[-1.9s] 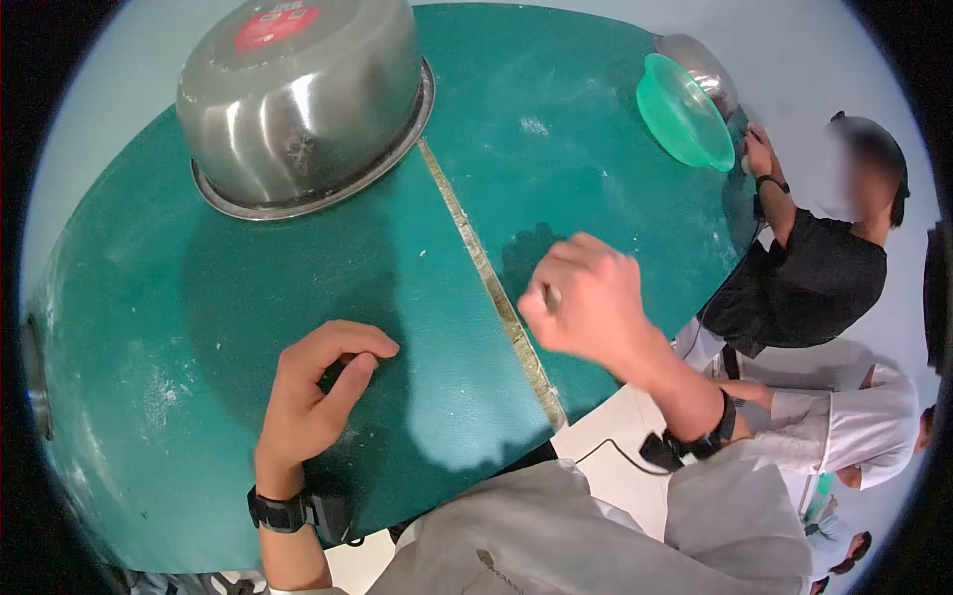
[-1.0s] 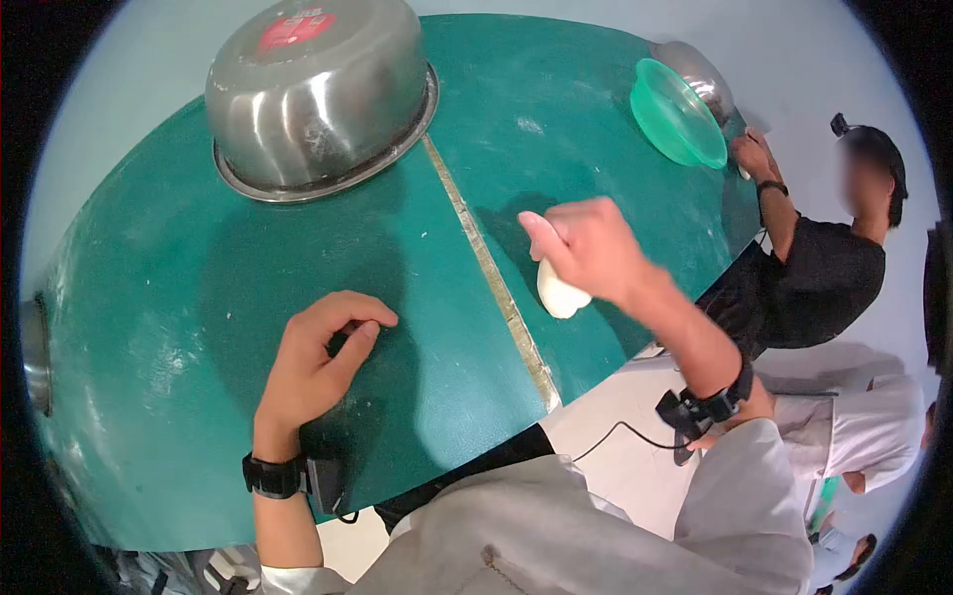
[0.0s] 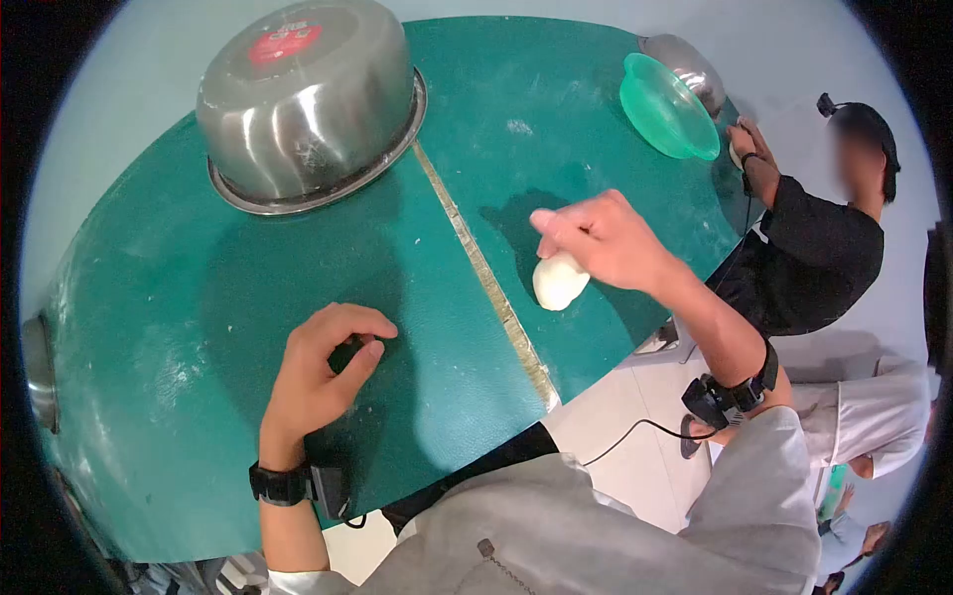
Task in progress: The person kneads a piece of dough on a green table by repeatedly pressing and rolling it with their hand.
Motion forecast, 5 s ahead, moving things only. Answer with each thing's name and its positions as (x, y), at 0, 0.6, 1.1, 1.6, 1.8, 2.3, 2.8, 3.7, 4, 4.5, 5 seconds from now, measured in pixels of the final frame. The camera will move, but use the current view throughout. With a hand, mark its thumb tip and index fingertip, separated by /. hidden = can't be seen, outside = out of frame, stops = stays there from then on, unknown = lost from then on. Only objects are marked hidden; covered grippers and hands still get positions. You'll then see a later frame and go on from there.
white piece of dough: (560, 280) (525, 241) (547, 273) (511, 229) (511, 232) (526, 261) (502, 217) (510, 230) (512, 208) (578, 261) (562, 252)
left hand: (376, 349)/(386, 334) (389, 359)/(401, 336) (385, 363)/(393, 339) (388, 366)/(398, 337) (382, 364)/(391, 339) (381, 365)/(393, 337) (384, 360)/(395, 334) (381, 370)/(391, 341) (386, 361)/(395, 337) stops
right hand: (535, 228)/(550, 252) (499, 182)/(513, 203) (543, 248)/(546, 243) (476, 191)/(500, 199) (484, 204)/(497, 202) (511, 241)/(514, 232) (487, 197)/(492, 183) (492, 225)/(506, 212) (483, 227)/(491, 173) (582, 223)/(554, 212) (494, 191)/(529, 210)

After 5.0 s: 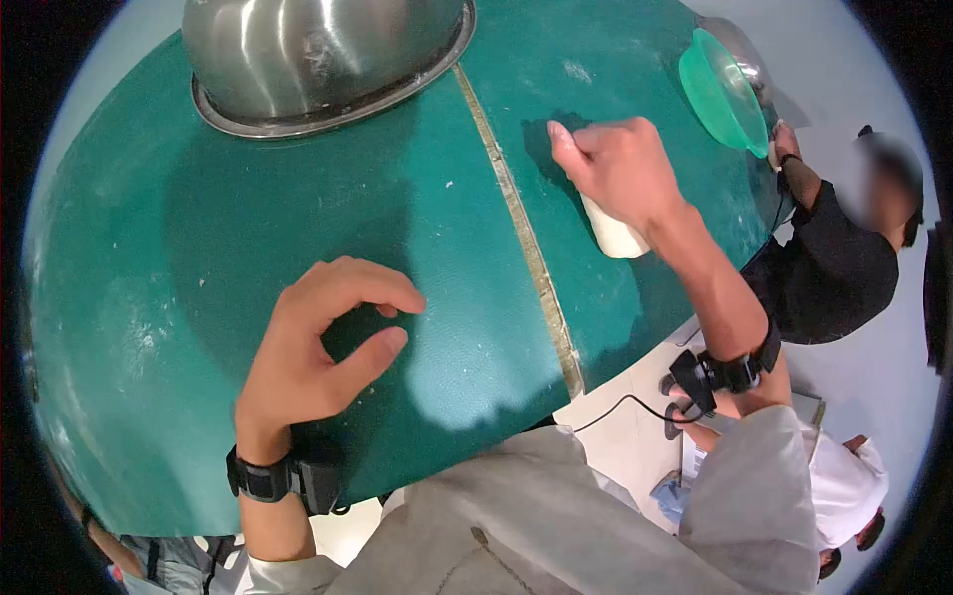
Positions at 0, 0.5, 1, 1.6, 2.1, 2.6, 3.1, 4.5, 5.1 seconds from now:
white piece of dough: (615, 223) (616, 199) (636, 260) (609, 210) (630, 256) (579, 152) (645, 218) (590, 201) (548, 121)
left hand: (391, 338)/(411, 306) (388, 334)/(404, 306) (382, 333)/(401, 304) (383, 333)/(404, 313) (383, 313)/(405, 301) (394, 319)/(412, 307) stops
right hand: (548, 137)/(581, 166) (567, 87)/(590, 128) (635, 219)/(633, 239) (584, 130)/(583, 141) (636, 246)/(626, 233) (535, 90)/(553, 109) (600, 157)/(607, 192) (581, 198)/(583, 169) (525, 93)/(531, 103)

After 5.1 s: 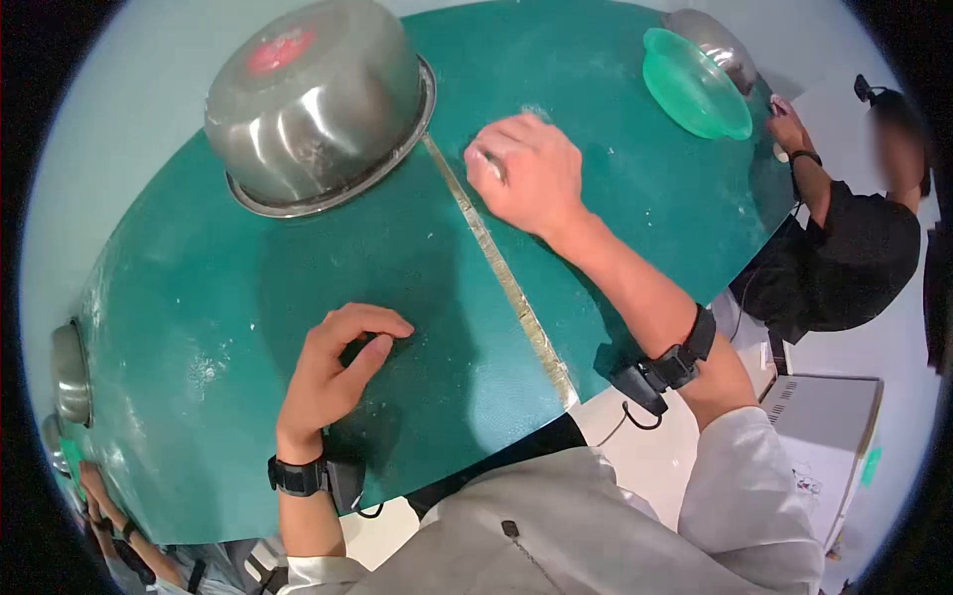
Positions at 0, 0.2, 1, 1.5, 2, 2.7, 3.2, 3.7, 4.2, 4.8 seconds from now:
white piece of dough: (499, 168) (525, 193) (508, 204) (595, 217) (549, 213) (561, 214) (547, 198) (563, 206) (541, 219) (544, 213)
right hand: (468, 152)/(486, 155) (505, 145)/(490, 162) (468, 203)/(487, 199) (575, 163)/(574, 182) (488, 150)/(512, 170) (539, 183)/(543, 169) (492, 137)/(520, 154) (549, 143)/(546, 139) (510, 172)/(530, 182) (533, 155)/(532, 139)

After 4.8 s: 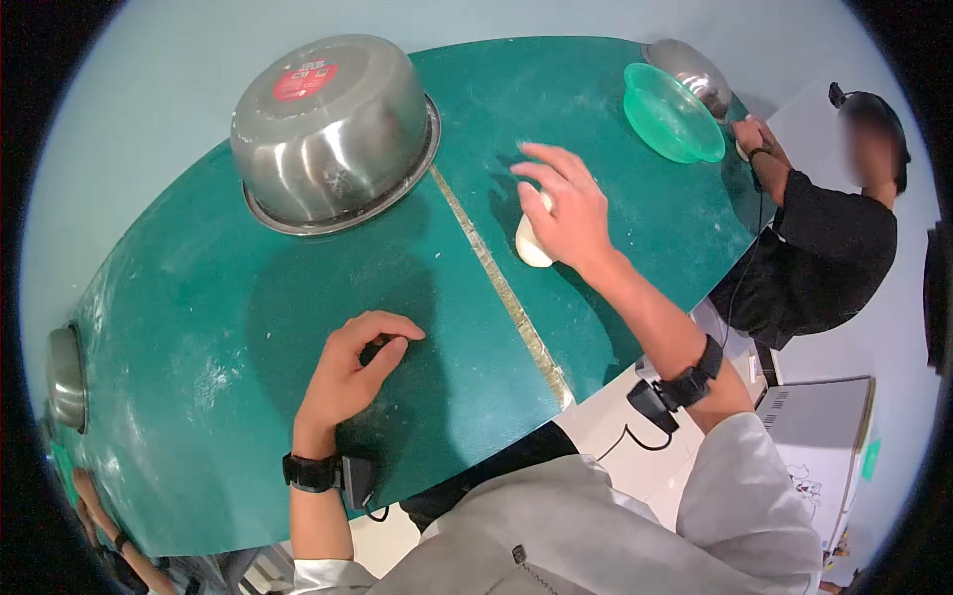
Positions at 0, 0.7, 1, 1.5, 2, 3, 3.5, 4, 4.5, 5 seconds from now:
white piece of dough: (538, 234) (517, 225) (513, 211) (525, 242) (507, 224) (507, 234) (499, 203) (519, 249) (497, 201) (525, 221)
right hand: (528, 183)/(527, 170) (483, 191)/(474, 165) (485, 160)/(487, 118) (501, 207)/(524, 208) (479, 195)/(475, 154) (489, 196)/(495, 194) (449, 135)/(460, 117) (523, 262)/(509, 216) (463, 152)/(468, 121) (524, 242)/(506, 203)

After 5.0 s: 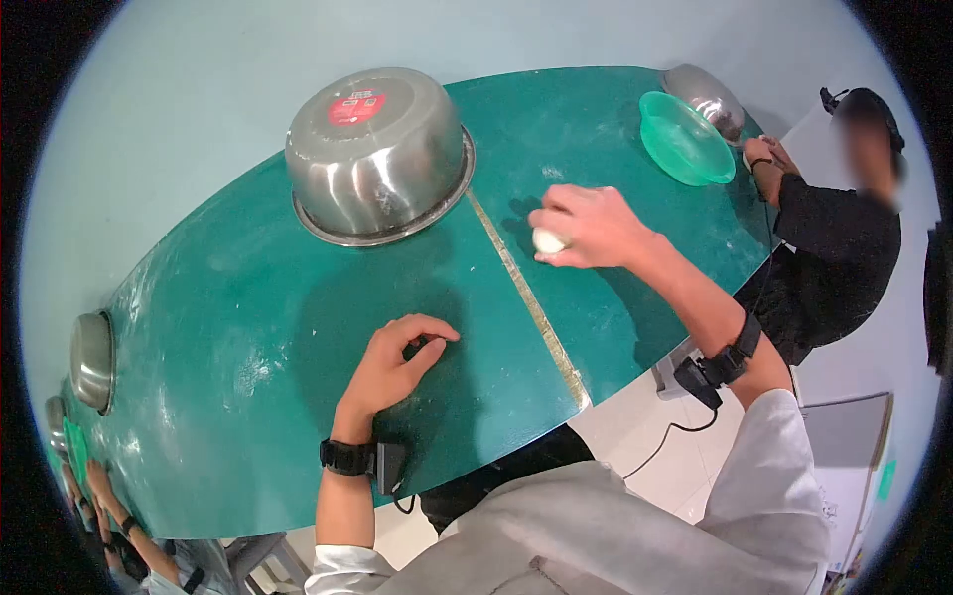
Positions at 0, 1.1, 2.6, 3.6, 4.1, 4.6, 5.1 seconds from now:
white piece of dough: (549, 239) (585, 273) (576, 282) (561, 269) (539, 266) (555, 243) (549, 271)
right hand: (548, 258)/(533, 224) (553, 236)/(541, 229) (568, 263)/(566, 265) (551, 241)/(545, 243) (532, 252)/(529, 235) (526, 196)/(524, 195) (547, 232)/(548, 243)

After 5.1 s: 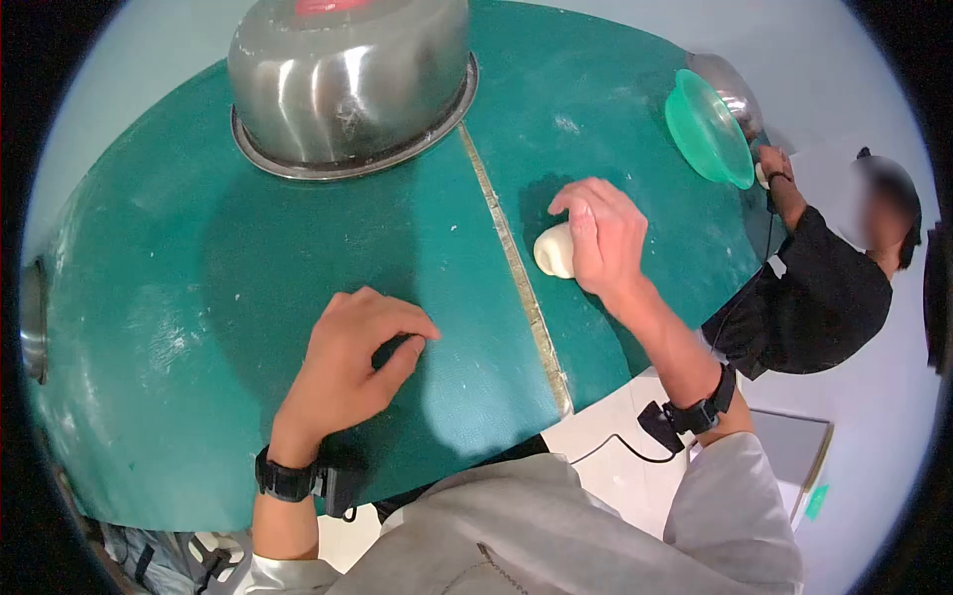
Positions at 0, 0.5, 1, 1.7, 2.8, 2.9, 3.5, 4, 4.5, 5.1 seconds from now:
white piece of dough: (558, 251) (556, 215) (633, 265) (575, 230) (567, 248) (563, 245) (571, 278) (556, 221) (625, 272) (583, 219)
left hand: (413, 343)/(427, 336) (415, 341)/(430, 332) (409, 340)/(426, 337) (416, 340)/(431, 335) (415, 341)/(432, 334) (415, 341)/(433, 336) (413, 339)/(430, 332) (417, 345)/(432, 336) (386, 312)/(426, 328) (389, 306)/(410, 310)
right hand: (568, 202)/(561, 214) (510, 162)/(492, 163) (643, 198)/(636, 207) (550, 152)/(563, 167) (530, 190)/(551, 208) (536, 192)/(555, 211) (551, 274)/(562, 255) (530, 162)/(540, 181) (622, 245)/(613, 225) (528, 175)/(543, 183)

